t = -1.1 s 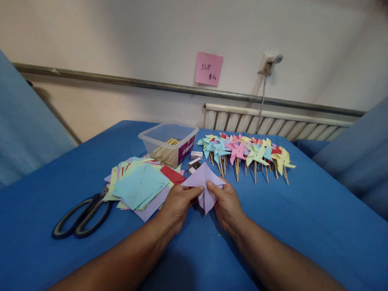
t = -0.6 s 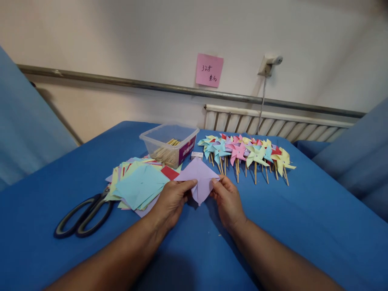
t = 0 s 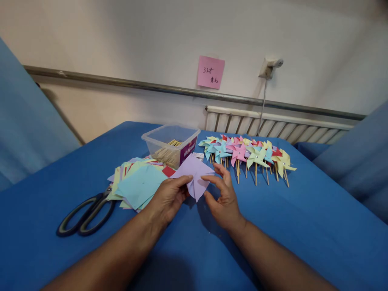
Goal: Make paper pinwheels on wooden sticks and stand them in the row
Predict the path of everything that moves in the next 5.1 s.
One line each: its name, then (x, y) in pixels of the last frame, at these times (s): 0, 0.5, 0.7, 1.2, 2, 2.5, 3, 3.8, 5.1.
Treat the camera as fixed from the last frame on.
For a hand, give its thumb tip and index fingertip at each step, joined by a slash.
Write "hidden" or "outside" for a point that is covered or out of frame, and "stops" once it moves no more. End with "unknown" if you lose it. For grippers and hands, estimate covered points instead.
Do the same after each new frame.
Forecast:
lavender paper square being folded into a pinwheel: (194, 175) (195, 177) (194, 176) (197, 179) (200, 182) (199, 182) (204, 187) (211, 184) (200, 180)
left hand: (194, 177)/(195, 172) (198, 180)/(200, 178) (197, 179)/(198, 175) (202, 183)/(199, 186) (206, 186)/(204, 187) (204, 186)/(203, 189) (206, 193)/(207, 188) (207, 186)/(205, 187) (199, 182)/(198, 175)
right hand: (209, 192)/(202, 179) (204, 193)/(202, 186) (204, 190)/(202, 186) (207, 186)/(207, 188) (206, 187)/(208, 192) (208, 184)/(211, 188) (208, 185)/(209, 177) (210, 180)/(217, 176) (206, 187)/(207, 188)

